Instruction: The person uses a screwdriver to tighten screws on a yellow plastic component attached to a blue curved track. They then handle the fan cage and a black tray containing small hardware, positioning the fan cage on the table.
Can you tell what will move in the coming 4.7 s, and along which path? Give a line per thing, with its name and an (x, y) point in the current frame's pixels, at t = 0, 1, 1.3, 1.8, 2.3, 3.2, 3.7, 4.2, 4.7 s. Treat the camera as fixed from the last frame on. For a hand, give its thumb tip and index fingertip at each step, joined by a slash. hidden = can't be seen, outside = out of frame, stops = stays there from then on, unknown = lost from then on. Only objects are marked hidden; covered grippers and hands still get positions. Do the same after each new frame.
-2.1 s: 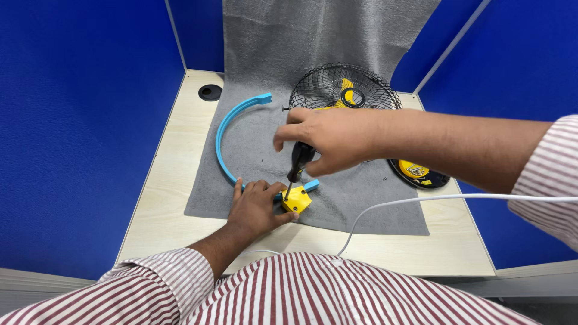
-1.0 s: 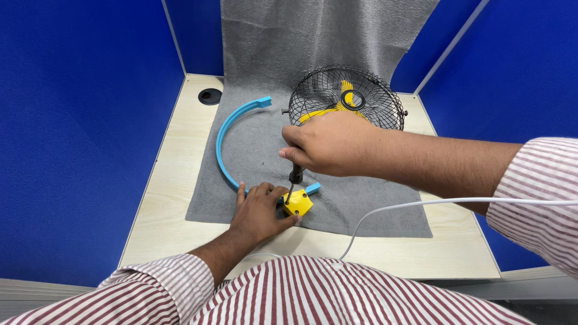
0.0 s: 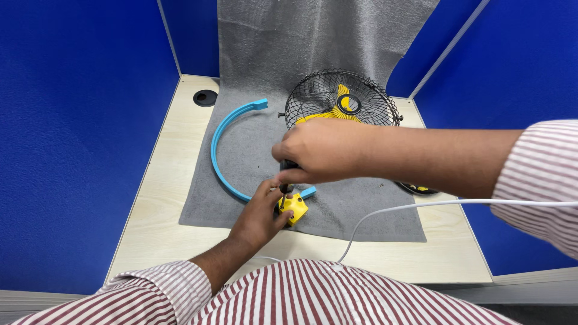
black-handled screwdriver: (287, 169) (297, 170) (293, 175) (298, 172) (292, 177) (295, 180) (304, 175) (299, 181) (290, 181)
right hand: (285, 182)/(299, 165) (289, 154)/(315, 151) (291, 170)/(305, 155) (290, 157)/(312, 156) (288, 169)/(308, 155) (282, 177)/(283, 158) (313, 188)/(285, 168) (310, 190)/(285, 180) (306, 177)/(282, 169)

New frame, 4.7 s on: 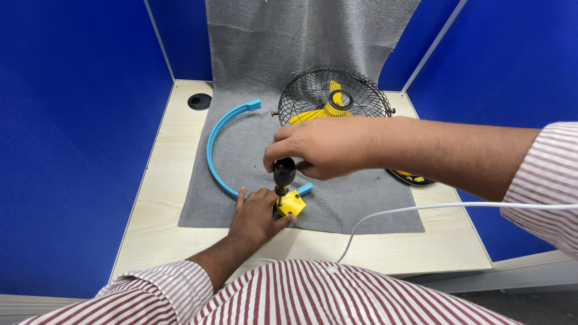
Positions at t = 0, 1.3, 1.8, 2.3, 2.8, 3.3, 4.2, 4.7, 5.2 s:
black-handled screwdriver: (283, 181) (286, 172) (291, 172) (288, 171) (287, 173) (288, 176) (316, 188) (304, 193) (292, 189)
right hand: (297, 176)/(274, 170) (280, 185)/(284, 133) (290, 176)/(285, 140) (280, 161)/(288, 143) (280, 168)/(288, 146) (293, 183)/(275, 160) (318, 184)/(323, 170) (318, 203)/(302, 168) (288, 190)/(286, 163)

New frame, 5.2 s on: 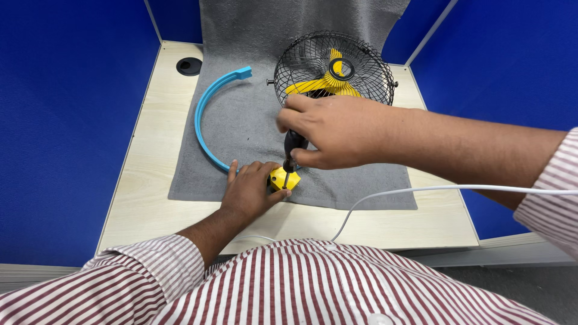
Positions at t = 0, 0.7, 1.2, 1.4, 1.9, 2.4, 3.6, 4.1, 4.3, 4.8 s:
black-handled screwdriver: (291, 155) (290, 151) (303, 162) (302, 158) (302, 152) (301, 152) (302, 154) (300, 156) (297, 151) (303, 151)
right hand: (287, 157)/(286, 127) (292, 156)/(300, 125) (311, 168)/(295, 161) (296, 142)/(313, 137) (296, 133)/(317, 131) (294, 134)/(319, 133) (315, 158)/(289, 153) (304, 160)/(290, 151) (285, 138)/(316, 130) (307, 150)/(307, 140)

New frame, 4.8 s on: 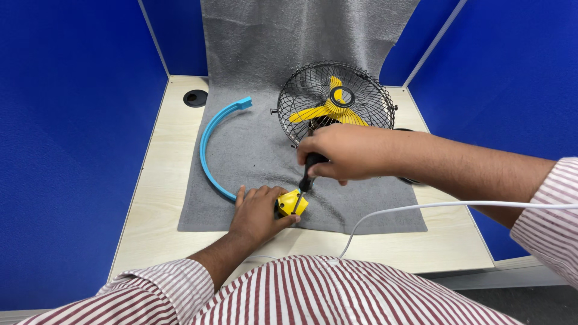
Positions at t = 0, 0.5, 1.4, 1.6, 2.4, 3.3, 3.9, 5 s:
black-handled screwdriver: (308, 179) (310, 182) (307, 179) (310, 179) (315, 179) (314, 180) (314, 182) (343, 212)
right hand: (311, 178)/(311, 168) (316, 182)/(300, 177) (302, 175)/(306, 157) (314, 184)/(298, 175) (308, 164)/(327, 166) (322, 182)/(308, 170) (328, 184)/(311, 172) (376, 226)/(366, 222)

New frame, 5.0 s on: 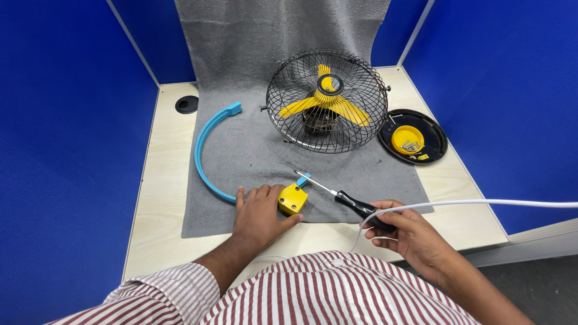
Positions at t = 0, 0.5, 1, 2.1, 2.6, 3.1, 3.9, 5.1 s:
black-handled screwdriver: (348, 200) (342, 206) (343, 191) (338, 194) (341, 196) (341, 196) (343, 195) (391, 182)
blue curved track with yellow block: (198, 162) (195, 157) (169, 159) (154, 134) (155, 129) (157, 132) (165, 134) (165, 134)
left hand: (300, 221)/(280, 188) (277, 219)/(264, 183) (250, 216)/(237, 183) (199, 200)/(194, 169) (187, 195)/(189, 165) (213, 197)/(216, 171) (247, 238)/(241, 207) (277, 239)/(269, 210)
right hand: (383, 212)/(372, 209) (367, 213)/(360, 222) (365, 205)/(358, 202) (357, 202)/(353, 211) (360, 201)/(353, 214) (362, 201)/(353, 215) (364, 200)/(356, 215) (409, 187)/(405, 199)

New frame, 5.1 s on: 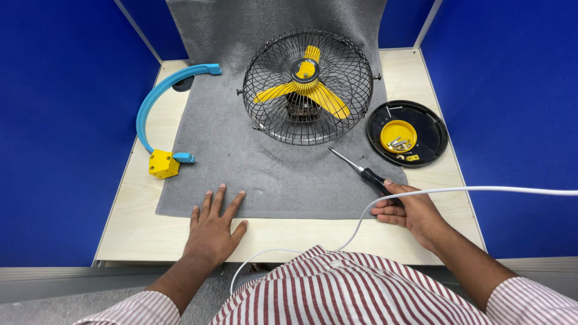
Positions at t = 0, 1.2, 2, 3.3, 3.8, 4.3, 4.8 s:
black-handled screwdriver: (369, 175) (373, 173) (372, 174) (373, 173) (371, 175) (359, 187) (359, 187)
black wire fan cage with yellow blades: (307, 87) (310, 82) (309, 81) (289, 131) (292, 134) stops
left hand: (246, 223)/(241, 193) (279, 97)/(281, 115) (278, 85)/(269, 103) (237, 134)/(250, 147) (204, 154)/(221, 165) (218, 189)/(220, 187) (220, 192)/(222, 189)
right hand: (387, 183)/(383, 194) (389, 180)/(389, 192) (390, 179)/(388, 193) (393, 180)/(390, 195) (381, 187)/(388, 200) (376, 169)/(378, 159) (370, 168)/(379, 165)

